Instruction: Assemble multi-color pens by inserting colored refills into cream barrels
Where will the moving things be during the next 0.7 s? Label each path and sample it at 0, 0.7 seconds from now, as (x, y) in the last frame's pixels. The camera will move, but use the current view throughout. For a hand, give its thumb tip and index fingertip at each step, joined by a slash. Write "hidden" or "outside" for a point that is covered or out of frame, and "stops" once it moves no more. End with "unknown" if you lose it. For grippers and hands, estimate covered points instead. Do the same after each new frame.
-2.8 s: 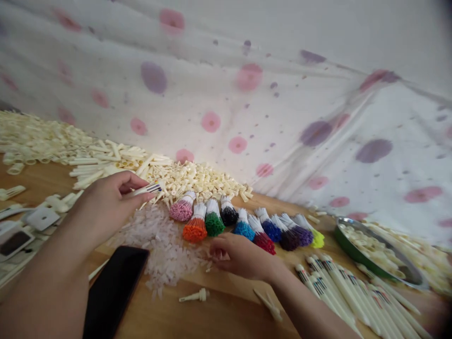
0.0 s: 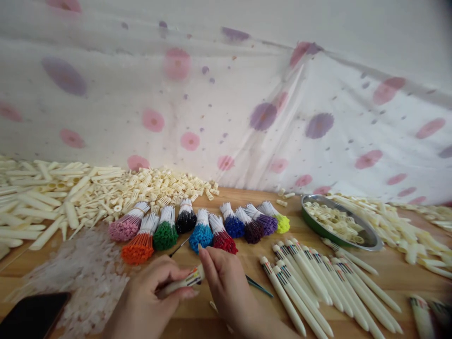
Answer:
cream pen barrel with colored refills: (181, 282) (191, 273)
cream pen plunger cap: (202, 270) (220, 247)
left hand: (188, 289)/(186, 287) (184, 271)/(176, 302)
right hand: (200, 248)/(211, 273) (212, 227)/(217, 250)

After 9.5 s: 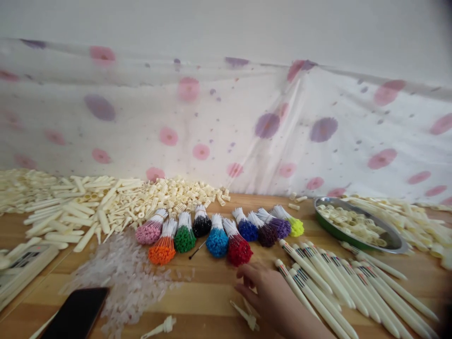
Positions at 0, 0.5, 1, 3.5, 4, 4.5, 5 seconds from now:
cream pen plunger cap: (160, 328) (160, 328) (168, 319) (180, 318) stops
slotted cream pen top sleeve: hidden hidden hidden (219, 241) (225, 239) (217, 249) (215, 252)
right hand: (242, 285)/(238, 284) (192, 314)/(189, 304) (180, 320)/(175, 316) (219, 243)/(225, 242) (223, 236)/(217, 236) (218, 251)/(211, 242) (216, 255)/(209, 246)

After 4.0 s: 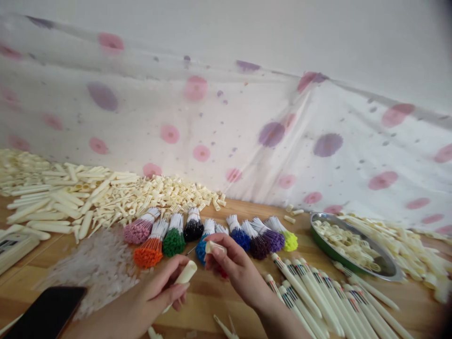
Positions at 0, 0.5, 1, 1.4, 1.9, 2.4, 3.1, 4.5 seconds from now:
plain cream pen barrel: (181, 282) (186, 283) (180, 288) (185, 302) (183, 296) (188, 312) (192, 280) (185, 289)
slotted cream pen top sleeve: (215, 250) (206, 261) (203, 263) (207, 275) (204, 274) (204, 295) (208, 274) (202, 276)
left hand: (185, 280)/(193, 265) (189, 277)/(197, 263) (187, 272)/(195, 285) (192, 286)/(192, 309) (195, 276)/(194, 304) (200, 285)/(193, 324) (189, 283)/(188, 289) (193, 284)/(186, 294)
right hand: (214, 246)/(208, 244) (206, 264)/(201, 251) (204, 267)/(198, 256) (209, 275)/(206, 279) (207, 269)/(208, 274) (203, 269)/(209, 289) (207, 249)/(215, 276) (203, 253)/(210, 275)

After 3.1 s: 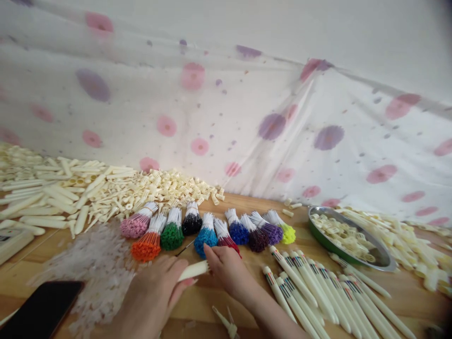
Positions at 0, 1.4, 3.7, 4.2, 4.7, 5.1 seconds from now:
plain cream pen barrel: (189, 273) (183, 282) hidden (105, 240) (134, 248) (163, 255)
slotted cream pen top sleeve: (206, 267) (200, 270) hidden (116, 212) (144, 234) (173, 258)
right hand: (205, 242)/(213, 270) (201, 247)/(208, 269) (140, 222)/(140, 222) (132, 226)/(133, 227) (145, 233)/(140, 234) (235, 227)/(238, 230)

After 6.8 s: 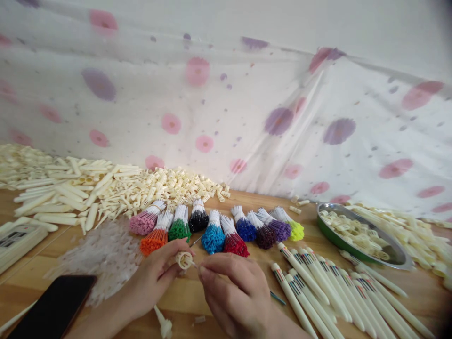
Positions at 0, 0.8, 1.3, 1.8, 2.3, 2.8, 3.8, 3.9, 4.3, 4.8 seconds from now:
plain cream pen barrel: (179, 258) (166, 305) (166, 310) (168, 310) (168, 316) (168, 322) (148, 242) (139, 242) (105, 240) (101, 252)
slotted cream pen top sleeve: (185, 260) (194, 268) (196, 270) (197, 272) (198, 275) (201, 280) (162, 229) (155, 228) (123, 224) (127, 226)
left hand: (184, 261)/(192, 261) (194, 281)/(203, 280) (190, 278)/(198, 290) (196, 275)/(203, 287) (198, 292)/(205, 287) (203, 296)/(204, 295) (172, 245)/(173, 244) unknown
right hand: (211, 280)/(198, 281) (202, 260)/(212, 266) (201, 261)/(209, 270) (203, 258)/(202, 274) (208, 290)/(198, 278) (204, 293)/(199, 289) (213, 236)/(214, 239) (209, 234)/(211, 239) (167, 240)/(164, 241) (152, 247)/(152, 249)

